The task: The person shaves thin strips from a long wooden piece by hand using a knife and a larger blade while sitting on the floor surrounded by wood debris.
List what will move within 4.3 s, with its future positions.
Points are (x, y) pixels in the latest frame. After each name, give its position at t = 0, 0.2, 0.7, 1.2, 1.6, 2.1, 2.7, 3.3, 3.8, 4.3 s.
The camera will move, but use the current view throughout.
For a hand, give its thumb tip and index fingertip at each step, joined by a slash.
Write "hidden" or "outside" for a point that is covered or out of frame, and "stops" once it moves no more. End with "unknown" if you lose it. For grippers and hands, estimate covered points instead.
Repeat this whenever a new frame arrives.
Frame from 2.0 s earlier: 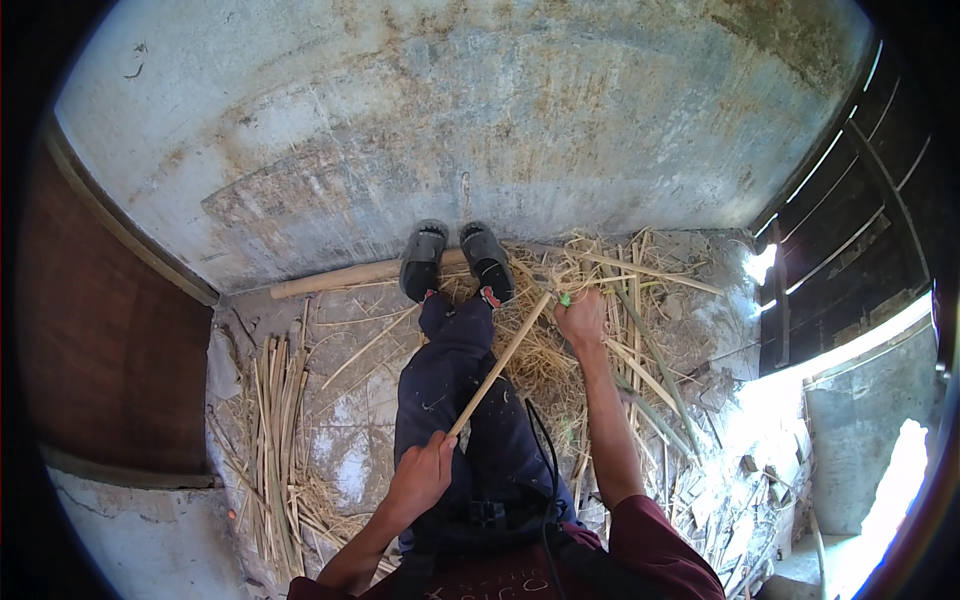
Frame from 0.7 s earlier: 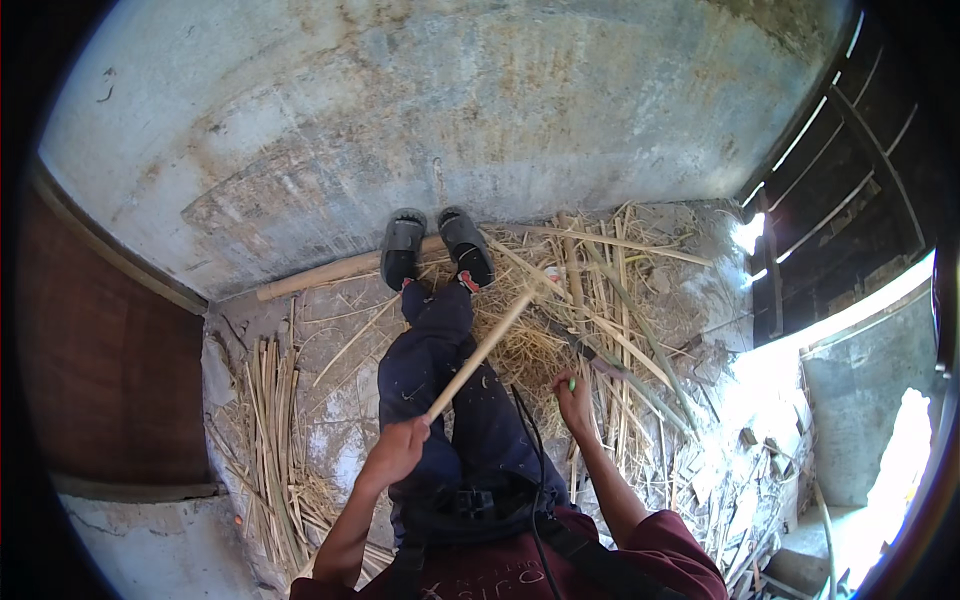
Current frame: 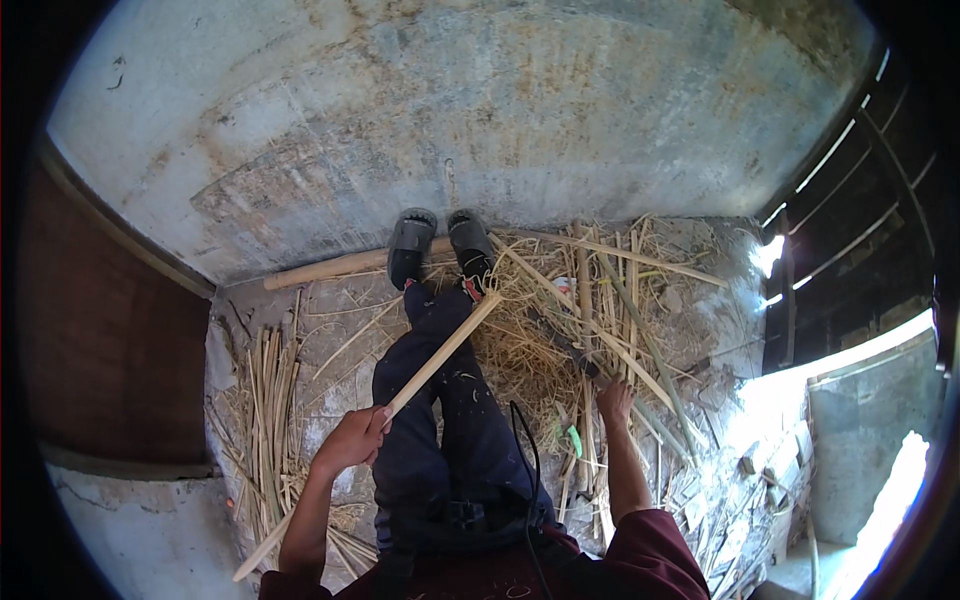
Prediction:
long pale bamboo strip: (389, 412) (378, 409) (338, 370) (252, 153) (252, 134) stops
long dark machete: (576, 355) (558, 350) (556, 372) (546, 373) (505, 307) (360, 28) (345, 32) (408, 22) (384, 40) (399, 34)
left hand: (383, 410)/(380, 437) (375, 406)/(370, 435) (336, 368)/(334, 388) (264, 130)/(257, 160) (262, 102)/(260, 133) stops
right hand: (600, 392)/(618, 374) (594, 395)/(605, 376) (554, 411)/(559, 398) (570, 400)/(578, 398) (568, 361)/(577, 368) (413, 79)/(440, 86) (405, 65)/(434, 67) (454, 71)/(480, 75) (452, 89)/(477, 90) (457, 80)/(480, 88)

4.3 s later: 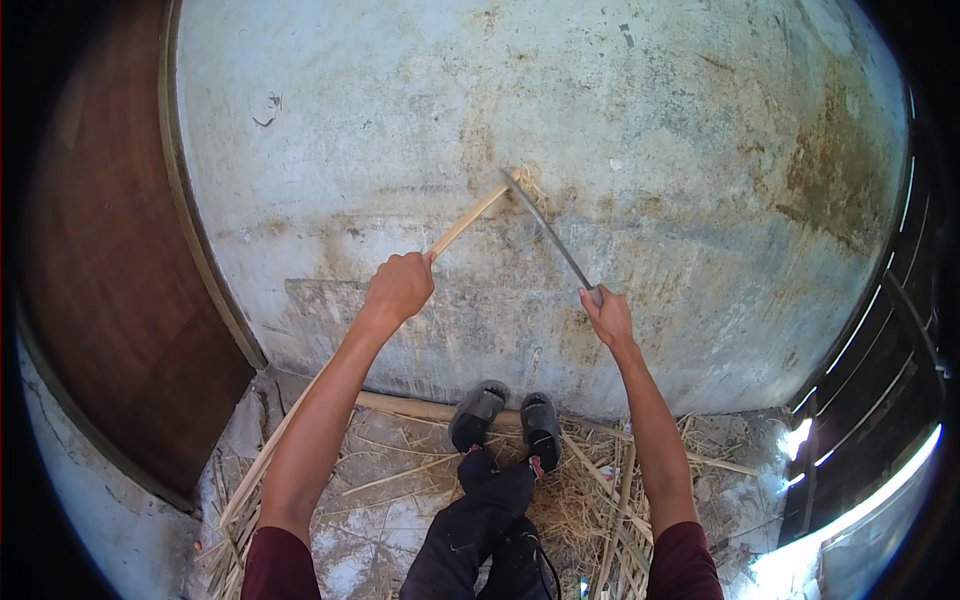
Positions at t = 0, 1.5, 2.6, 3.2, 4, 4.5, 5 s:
long pale bamboo strip: (408, 277) (445, 493) (473, 574) (460, 578) (422, 561) stops
long dark machete: (554, 237) (686, 392) (689, 410) (720, 457) (646, 550) (632, 564) (632, 560)
left hand: (430, 255)/(414, 280) (442, 496)/(430, 500) (472, 565)/(445, 590) (458, 573)/(436, 593) (409, 560)/(391, 581) (408, 554)/(396, 576) (414, 557)/(401, 582)
right hand: (582, 286)/(594, 294) (658, 437)/(656, 454) (663, 466)/(645, 475) (672, 488)/(674, 499) (624, 575)/(635, 579) (596, 597)/(604, 589) outside/(576, 599)

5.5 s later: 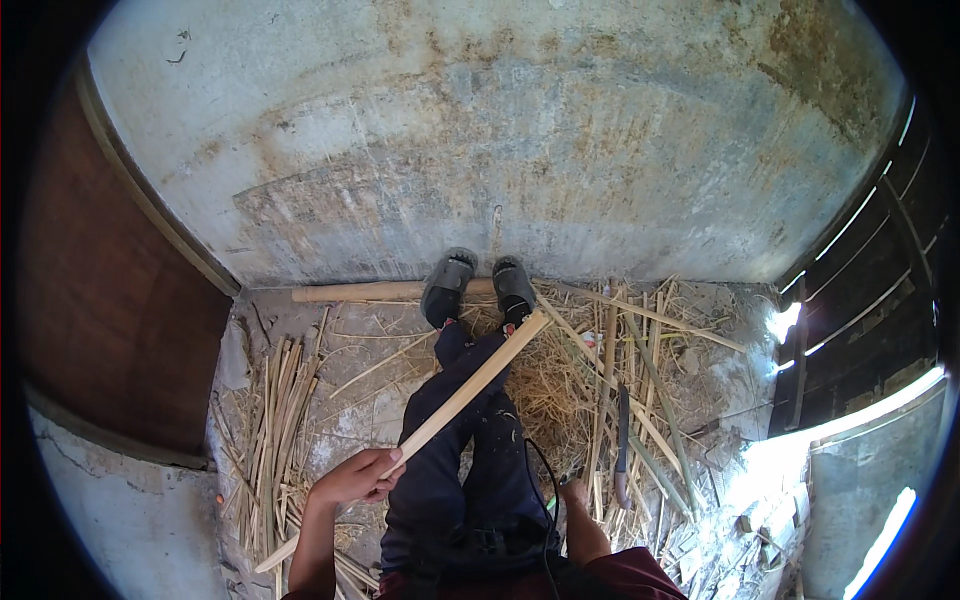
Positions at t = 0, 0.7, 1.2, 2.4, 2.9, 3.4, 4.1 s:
long pale bamboo strip: (405, 450) (413, 440) (424, 440) (480, 456) (486, 447) stops
small green-handled knife: (571, 478) (601, 450) (593, 442) (426, 536) (432, 520) (436, 510) (424, 506)
left hand: (398, 449)/(391, 479) (409, 435)/(409, 468) (423, 437)/(429, 460) (465, 476)/(469, 473) (474, 466)/(465, 470) (477, 463)/(466, 460) (478, 462)/(455, 479)
right hand: (557, 479)/(570, 484) (586, 455)/(593, 457) (598, 436)/(606, 442) (500, 488)/(496, 479) (504, 484)/(499, 477) stops

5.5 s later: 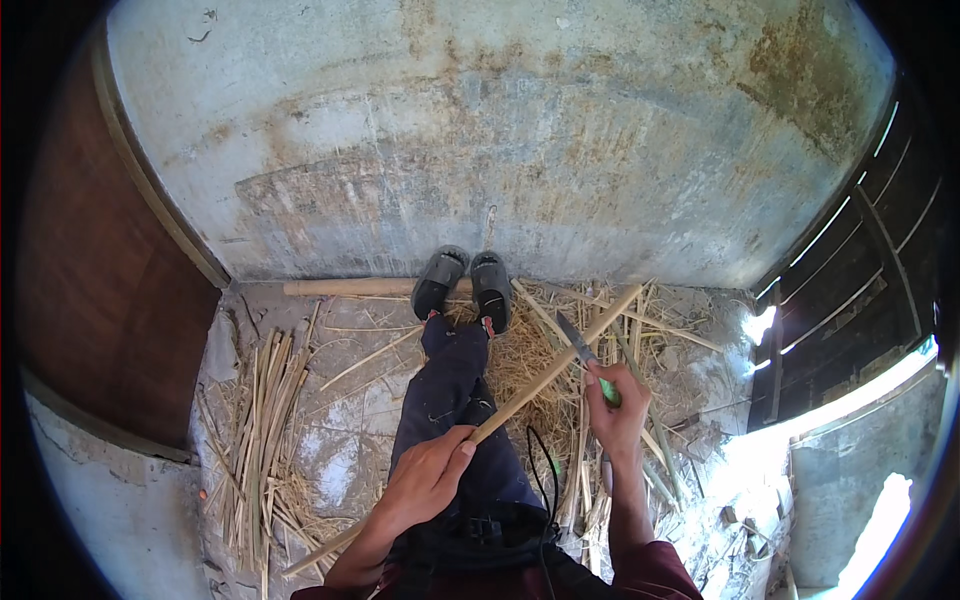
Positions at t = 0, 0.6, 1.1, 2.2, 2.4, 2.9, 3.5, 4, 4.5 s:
long pale bamboo strip: (483, 432) (501, 403) (498, 409) (489, 416) (488, 416) (487, 406) stops
small green-handled knife: (588, 358) (491, 410) (517, 397) (523, 392) (541, 373) (548, 372) (511, 386) (511, 387) (482, 410)
left hand: (472, 444)/(475, 438) (486, 425)/(486, 414) (493, 427)/(489, 417) (493, 436)/(488, 410) (492, 439)/(492, 409) (479, 429)/(485, 399) (482, 420)/(467, 372) (481, 421)/(460, 395) (481, 414)/(441, 395)
right hand: (588, 379)/(592, 376) (503, 429)/(506, 418) (528, 412)/(534, 407) (527, 408)/(534, 400) (543, 396)/(549, 387) (550, 388)/(558, 376) (517, 406)/(523, 398) (516, 404)/(521, 397) (490, 426)/(496, 421)

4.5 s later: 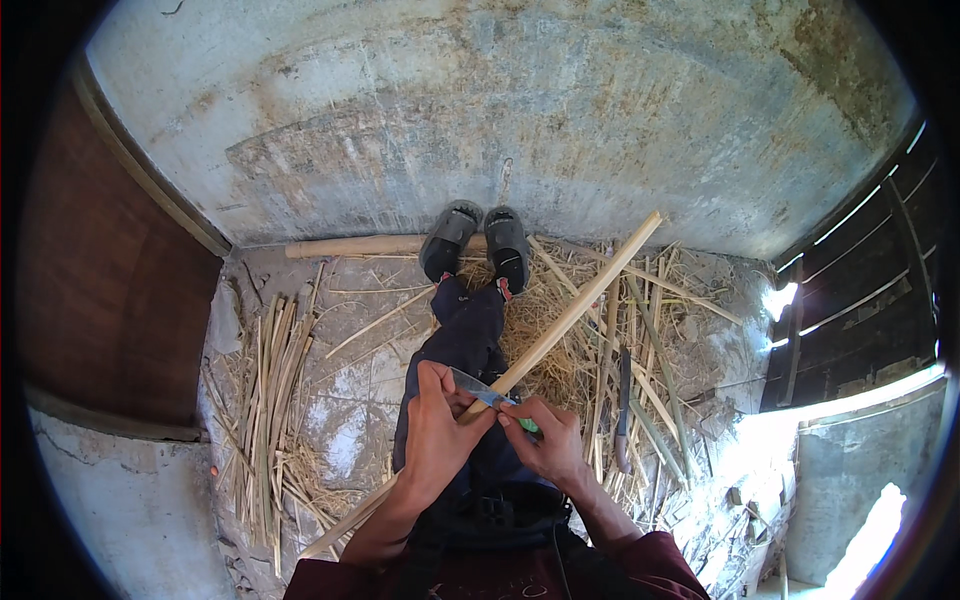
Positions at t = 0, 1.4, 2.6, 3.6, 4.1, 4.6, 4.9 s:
long pale bamboo strip: (495, 391) (494, 400) (508, 395) (501, 396) (450, 392) (490, 393) (496, 401)
small green-handled knife: (495, 399) (549, 380) (507, 384) (545, 361) (670, 311) (520, 376) (501, 393)
left hand: (494, 405)/(448, 386) (492, 412)/(442, 390) (503, 414)/(498, 403) (496, 419)/(485, 409) (440, 423)/(433, 419) (471, 410)/(475, 422) (475, 414)/(483, 429)
right hand: (503, 418)/(510, 412) (552, 397)/(557, 396) (520, 402)/(530, 393) (551, 369)/(562, 370) (668, 319)/(666, 329) (534, 389)/(543, 381) (512, 409)/(520, 400)

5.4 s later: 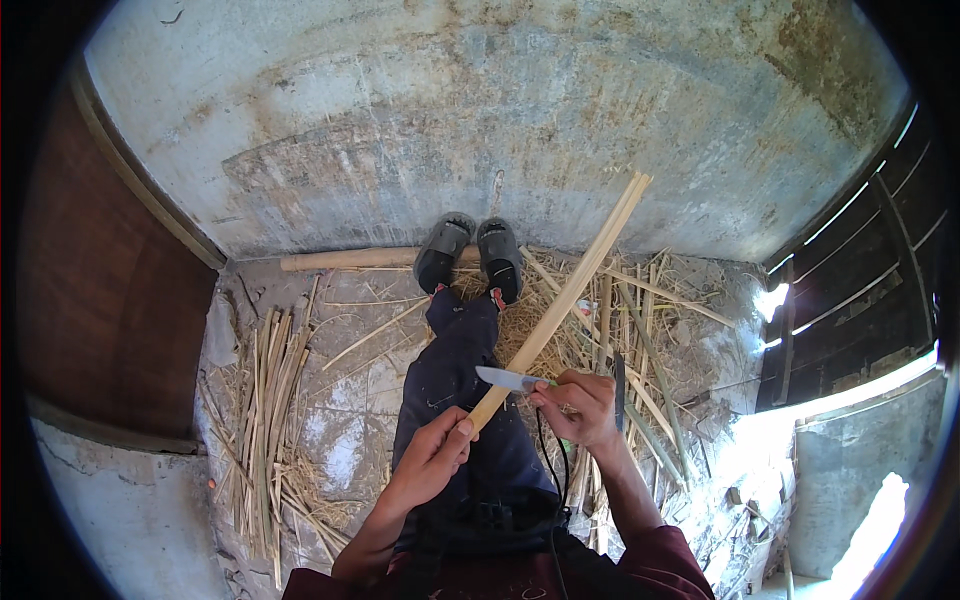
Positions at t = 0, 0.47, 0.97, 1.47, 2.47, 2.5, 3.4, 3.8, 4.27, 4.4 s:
long pale bamboo strip: (487, 406) (483, 406) (488, 423) (476, 419) (480, 445) (480, 448) (504, 380) stops
small green-handled knife: (522, 382) (533, 374) (527, 378) (596, 329) (656, 286) (667, 295) (504, 387) (479, 406) (500, 395) (486, 406)
left hand: (467, 424)/(473, 441) (461, 428)/(466, 445) (466, 443)/(469, 458) (449, 443)/(454, 460) (443, 469)/(444, 485) (443, 471)/(444, 487) (486, 417)/(488, 412) (480, 417)/(486, 433) (481, 416)/(488, 426) (480, 419)/(488, 425)
right hand: (532, 395)/(543, 393) (541, 387)/(553, 383) (539, 388)/(550, 386) (589, 344)/(598, 349) (654, 297)/(653, 311) (663, 296)/(662, 312) (516, 409)/(521, 399) (502, 424)/(502, 416) (515, 415)/(520, 409) (508, 426)/(509, 417)

